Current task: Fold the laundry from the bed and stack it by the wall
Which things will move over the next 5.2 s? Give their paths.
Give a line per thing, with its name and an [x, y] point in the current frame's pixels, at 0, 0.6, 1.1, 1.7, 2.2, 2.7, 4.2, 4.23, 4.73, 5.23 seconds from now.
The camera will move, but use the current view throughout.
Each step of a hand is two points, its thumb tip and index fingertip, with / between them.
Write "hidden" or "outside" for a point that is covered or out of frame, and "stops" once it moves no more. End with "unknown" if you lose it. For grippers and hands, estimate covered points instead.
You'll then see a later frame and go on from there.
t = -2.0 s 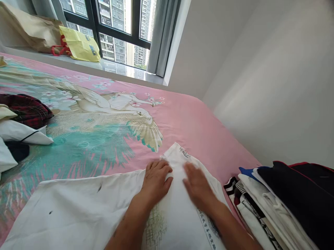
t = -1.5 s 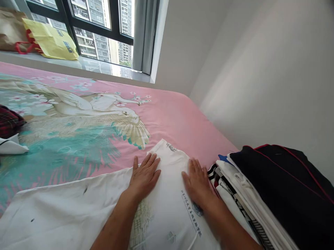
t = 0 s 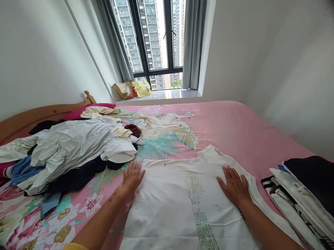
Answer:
white printed T-shirt: [190, 205] [190, 205] [190, 205] [190, 205] [190, 195] [191, 195] [196, 232] [197, 231] [192, 204] [192, 204]
left hand: [146, 172]/[143, 164] [138, 217]/[137, 200] [127, 239]/[123, 217] outside outside outside outside outside [123, 239]/[125, 227] [129, 231]/[126, 234]
right hand: [219, 177]/[224, 167] [216, 178]/[221, 169] [268, 242]/[272, 221] outside outside outside outside outside outside outside

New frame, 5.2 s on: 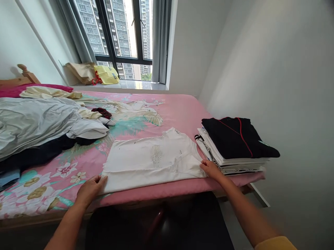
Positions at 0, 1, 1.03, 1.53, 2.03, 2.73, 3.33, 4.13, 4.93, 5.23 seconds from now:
left hand: [107, 176]/[104, 181] [105, 180]/[102, 180] [105, 180]/[102, 180] [104, 182]/[102, 182] [112, 181]/[112, 177] [179, 194]/[182, 175] [182, 182]/[186, 175] [185, 177]/[187, 166] [176, 184]/[177, 170] [121, 176]/[116, 166]
right hand: [200, 162]/[202, 168] [203, 172]/[203, 171] [203, 172]/[203, 171] [203, 172]/[204, 175] [202, 171]/[203, 170] [206, 171]/[203, 168] [195, 180]/[190, 170] [192, 171]/[187, 165] [186, 170]/[184, 160] [186, 170]/[184, 160]

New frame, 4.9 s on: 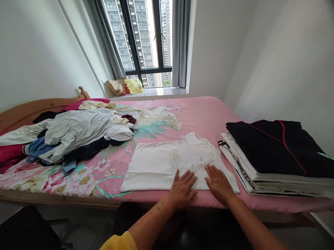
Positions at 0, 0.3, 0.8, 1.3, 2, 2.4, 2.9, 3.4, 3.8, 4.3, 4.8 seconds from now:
left hand: [196, 192]/[197, 177] [143, 175]/[139, 166] [154, 185]/[156, 174] [178, 183]/[180, 183] [176, 180]/[177, 183] [169, 207]/[171, 209] [164, 187]/[163, 175] [208, 171]/[210, 165] [199, 163]/[198, 165] [201, 162]/[199, 164] [200, 164]/[202, 163]
right hand: [207, 177]/[205, 167] [207, 177]/[205, 167] [206, 179]/[205, 168] [206, 177]/[206, 167] [206, 177]/[206, 167] [206, 174]/[205, 166] [232, 189]/[228, 179] [239, 186]/[235, 184] [238, 185]/[237, 186] [236, 182]/[236, 185] [240, 184]/[238, 184]

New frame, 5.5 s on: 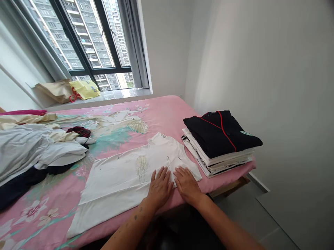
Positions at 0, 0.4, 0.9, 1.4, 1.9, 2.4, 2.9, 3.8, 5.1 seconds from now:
white printed T-shirt: [141, 176] [141, 176] [141, 176] [141, 176] [140, 180] [137, 180] [139, 189] [142, 184] [141, 184]
left hand: [172, 183]/[172, 173] [170, 188]/[167, 171] [102, 175]/[102, 170] [100, 162]/[100, 165] [100, 166]/[101, 164] [93, 168]/[96, 168] [81, 198]/[89, 195] [111, 179]/[114, 172] [133, 169]/[133, 160]
right hand: [178, 178]/[173, 173] [167, 177]/[167, 167] [167, 181]/[165, 169] [154, 165]/[152, 160] [158, 142]/[159, 133] [160, 137]/[162, 133] [173, 166]/[173, 161] [165, 160]/[162, 161] [155, 159]/[156, 152]

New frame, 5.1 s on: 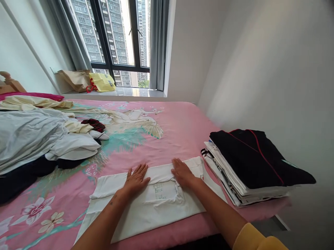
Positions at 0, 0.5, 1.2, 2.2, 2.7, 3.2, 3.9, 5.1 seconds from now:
left hand: [148, 177]/[148, 165] [150, 176]/[148, 165] [186, 177]/[190, 175] [177, 172]/[181, 175] [204, 201]/[204, 182] [196, 190]/[205, 185] [193, 181]/[196, 175] [197, 188]/[202, 181]
right hand: [173, 170]/[173, 161] [209, 162]/[205, 160] [210, 169]/[206, 167] [208, 169]/[204, 167] stops

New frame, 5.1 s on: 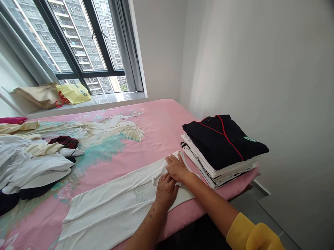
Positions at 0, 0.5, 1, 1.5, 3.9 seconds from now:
white printed T-shirt: [137, 199] [138, 202] [138, 202] [138, 202] [147, 196]
left hand: [176, 185]/[180, 177] [175, 185]/[180, 176] [181, 191]/[183, 181] [162, 188]/[157, 175] [64, 221]/[68, 229]
right hand: [170, 164]/[168, 156] [173, 161]/[177, 152] [172, 161]/[177, 153] [161, 177]/[165, 165] [203, 239]/[200, 226]

